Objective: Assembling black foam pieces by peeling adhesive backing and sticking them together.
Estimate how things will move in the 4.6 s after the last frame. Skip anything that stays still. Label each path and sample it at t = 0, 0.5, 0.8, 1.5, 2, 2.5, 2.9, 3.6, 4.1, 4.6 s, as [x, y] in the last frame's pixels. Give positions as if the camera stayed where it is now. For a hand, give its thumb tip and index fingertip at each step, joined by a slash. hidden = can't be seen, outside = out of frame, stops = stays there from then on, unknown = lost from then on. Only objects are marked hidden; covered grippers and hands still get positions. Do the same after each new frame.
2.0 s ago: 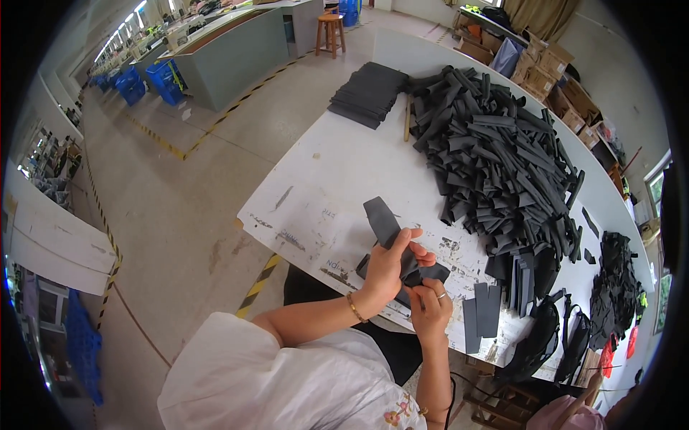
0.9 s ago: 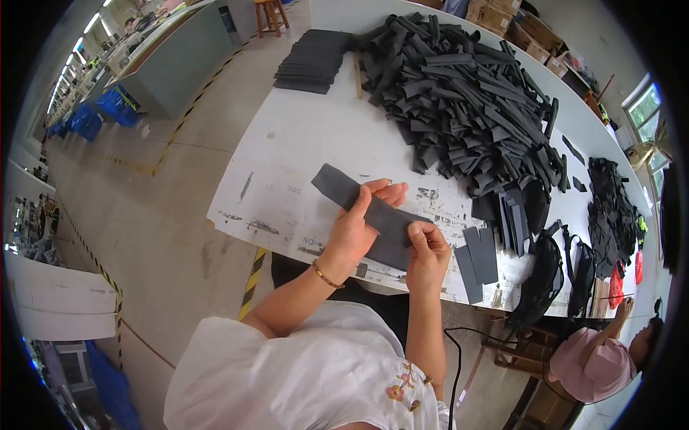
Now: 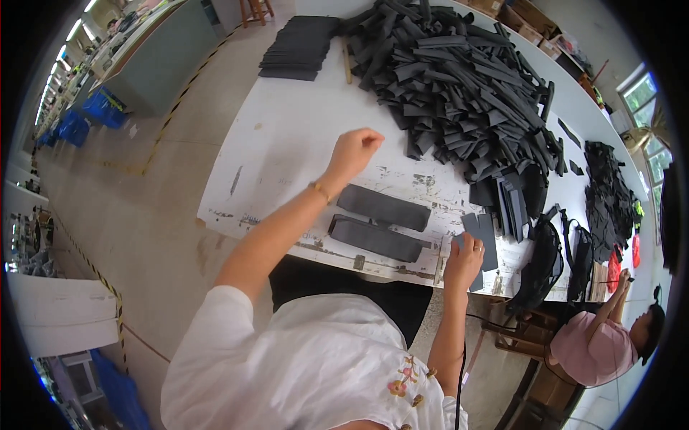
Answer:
black fabric sleeve: hidden [419, 144] [407, 146] [401, 173] [397, 175] [377, 179] [383, 189] [369, 172] [375, 175] [370, 185]
flat dark gray rectangular insert: [467, 256] [461, 262] [474, 243] [450, 238] [456, 237] [414, 224] hidden hidden hidden hidden
left hand: [379, 144]/[381, 141] [422, 139]/[417, 135] [404, 141]/[404, 143] [398, 174]/[401, 171] [402, 187]/[409, 179] [411, 188]/[417, 184] [413, 193]/[416, 200] [409, 194]/[409, 198] [399, 176]/[415, 183] [395, 187]/[411, 197]
right hand: [452, 240]/[461, 234] [448, 257]/[452, 255] [475, 234]/[479, 231] [416, 219]/[432, 201] [423, 219]/[434, 203] [398, 224]/[416, 206] [400, 229]/[410, 220] [399, 230]/[407, 224] [406, 233]/[414, 232] [403, 229]/[408, 229]

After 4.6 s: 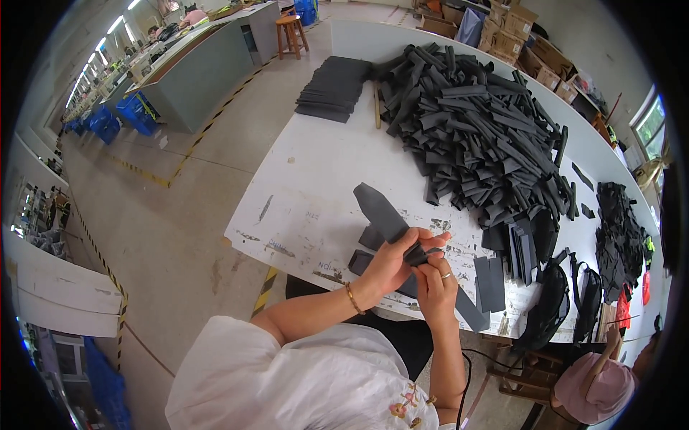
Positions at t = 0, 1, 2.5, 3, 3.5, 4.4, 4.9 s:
black fabric sleeve: [391, 225] [351, 198] [398, 245] [391, 276] stops
left hand: [413, 227]/[427, 237] [373, 192]/[400, 192] [367, 215]/[374, 211] [365, 259]/[364, 252] [398, 257]/[406, 237] [404, 258]/[411, 236] [501, 223]/[507, 191]
right hand: [417, 267]/[422, 267] [446, 261]/[449, 262] [444, 260]/[439, 268] [427, 282]/[432, 284] [403, 269]/[422, 248] [511, 269]/[524, 265] [578, 225]/[582, 235]

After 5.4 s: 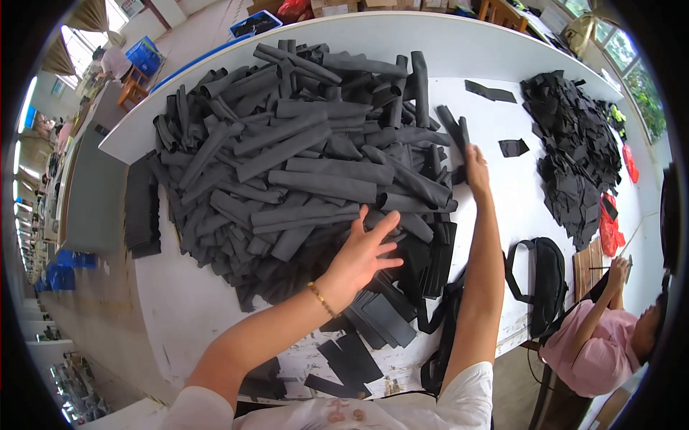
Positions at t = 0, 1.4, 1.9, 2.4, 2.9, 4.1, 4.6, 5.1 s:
black fabric sleeve: hidden [202, 300] [202, 300] [202, 300] [211, 297] [219, 347] [246, 362] [225, 367]
flat dark gray rectangular insert: [332, 388] [332, 388] [332, 388] [332, 388] [332, 388] [285, 424] outside [269, 415]
heap of black fabric sleeves: [301, 172] [272, 200] [272, 209] [220, 233] [223, 248] stops
left hand: [385, 213]/[358, 213] [198, 224]/[186, 206] [198, 245]/[186, 228] [155, 261]/[145, 250] [212, 307]/[206, 304] [221, 356]/[223, 351] [245, 371]/[250, 364] [248, 399]/[248, 379]
right hand: [455, 142]/[462, 143] [370, 160]/[372, 147] [380, 145]/[378, 131] [429, 95]/[442, 87] [328, 369]/[327, 363] [286, 415]/[291, 410] [275, 412]/[270, 411] [271, 399]/[271, 400]

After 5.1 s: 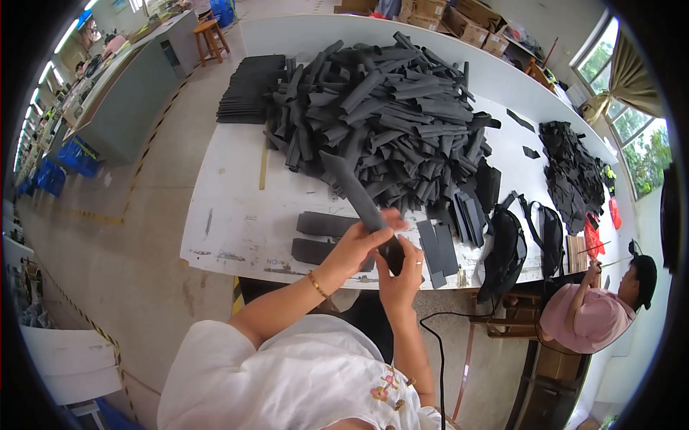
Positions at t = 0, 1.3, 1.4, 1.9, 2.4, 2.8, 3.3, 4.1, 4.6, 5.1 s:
black fabric sleeve: [358, 200] [351, 208] [347, 198] [351, 208] [355, 206] [353, 209] [355, 217] [344, 203] [365, 217] [364, 217]
left hand: [386, 226]/[386, 209] [385, 219]/[393, 229] [382, 220]/[390, 230] [370, 208]/[380, 219] [385, 226]/[390, 238] [367, 201]/[380, 204] [375, 220]/[389, 227] [347, 192]/[368, 192] [330, 190]/[344, 190] [337, 192]/[346, 191]
right hand: [381, 255]/[400, 238] [380, 251]/[382, 246] [375, 250]/[378, 243] [386, 261]/[389, 257] [379, 258]/[382, 253] [383, 260]/[390, 258] [381, 257]/[389, 257] [405, 247]/[407, 253] [394, 241]/[398, 242] [396, 244]/[400, 236]

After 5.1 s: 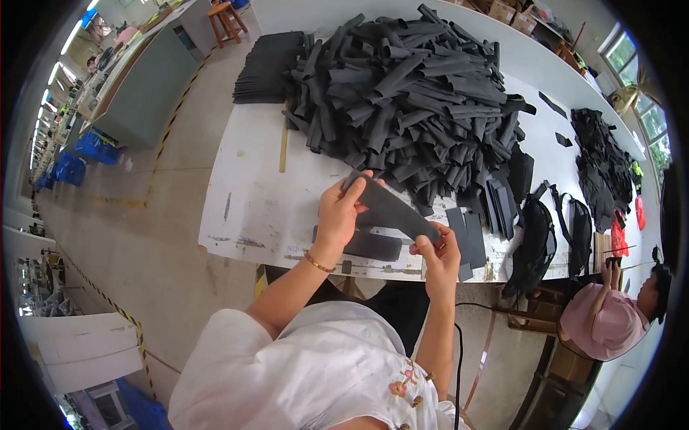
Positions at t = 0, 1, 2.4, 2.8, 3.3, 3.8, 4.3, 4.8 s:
black fabric sleeve: [391, 209] [360, 211] [341, 212] stops
black fabric sleeve: hidden hidden [396, 180] [399, 186] [393, 186] [391, 185] [373, 181] [378, 192]
flat dark gray rectangular insert: [460, 239] [460, 239] [436, 237] [433, 246] [448, 241] [448, 245] [409, 237] hidden
left hand: [363, 179]/[373, 177] [334, 205]/[331, 194] [393, 187]/[404, 183] [394, 192]/[404, 190] [397, 201]/[407, 191] [412, 209]/[408, 188] [404, 196]/[416, 192] [406, 205]/[416, 219]
right hand: [424, 235]/[429, 227] [403, 221]/[415, 206] [425, 248]/[440, 246] [431, 257]/[439, 239] [436, 243]/[441, 227] [436, 241]/[437, 230] [405, 253]/[417, 240] [401, 248]/[408, 238]

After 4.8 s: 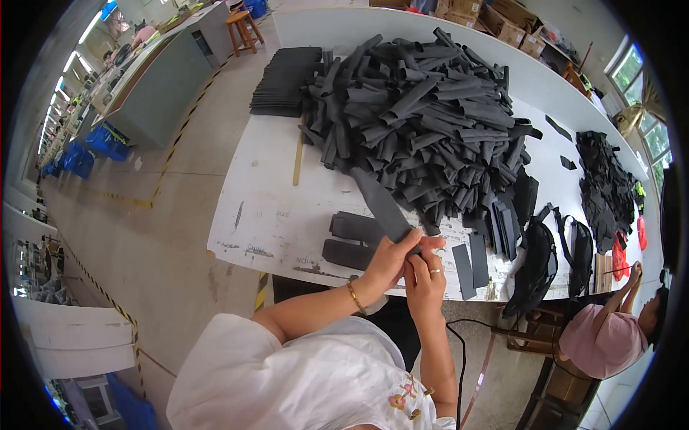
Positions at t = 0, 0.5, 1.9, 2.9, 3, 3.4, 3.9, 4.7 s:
black fabric sleeve: [388, 210] [389, 216] [394, 232] [369, 258] stops
black fabric sleeve: hidden hidden hidden hidden hidden hidden [309, 129] [365, 185]
flat dark gray rectangular insert: [464, 271] [464, 271] [464, 271] [464, 271] [464, 271] [464, 271] [463, 263] [426, 256]
left hand: [414, 223]/[423, 236] [400, 205]/[416, 211] [377, 206]/[394, 207] [321, 240]/[324, 236] [318, 238]/[326, 237] [314, 226]/[320, 225] [315, 140]/[311, 149] [367, 190]/[375, 187]
right hand: [407, 264]/[414, 255] [418, 264]/[422, 260] [432, 251]/[431, 251] [401, 261]/[409, 259] [393, 267]/[404, 248] [376, 275]/[379, 246] [466, 267]/[476, 260] [416, 264]/[430, 255]

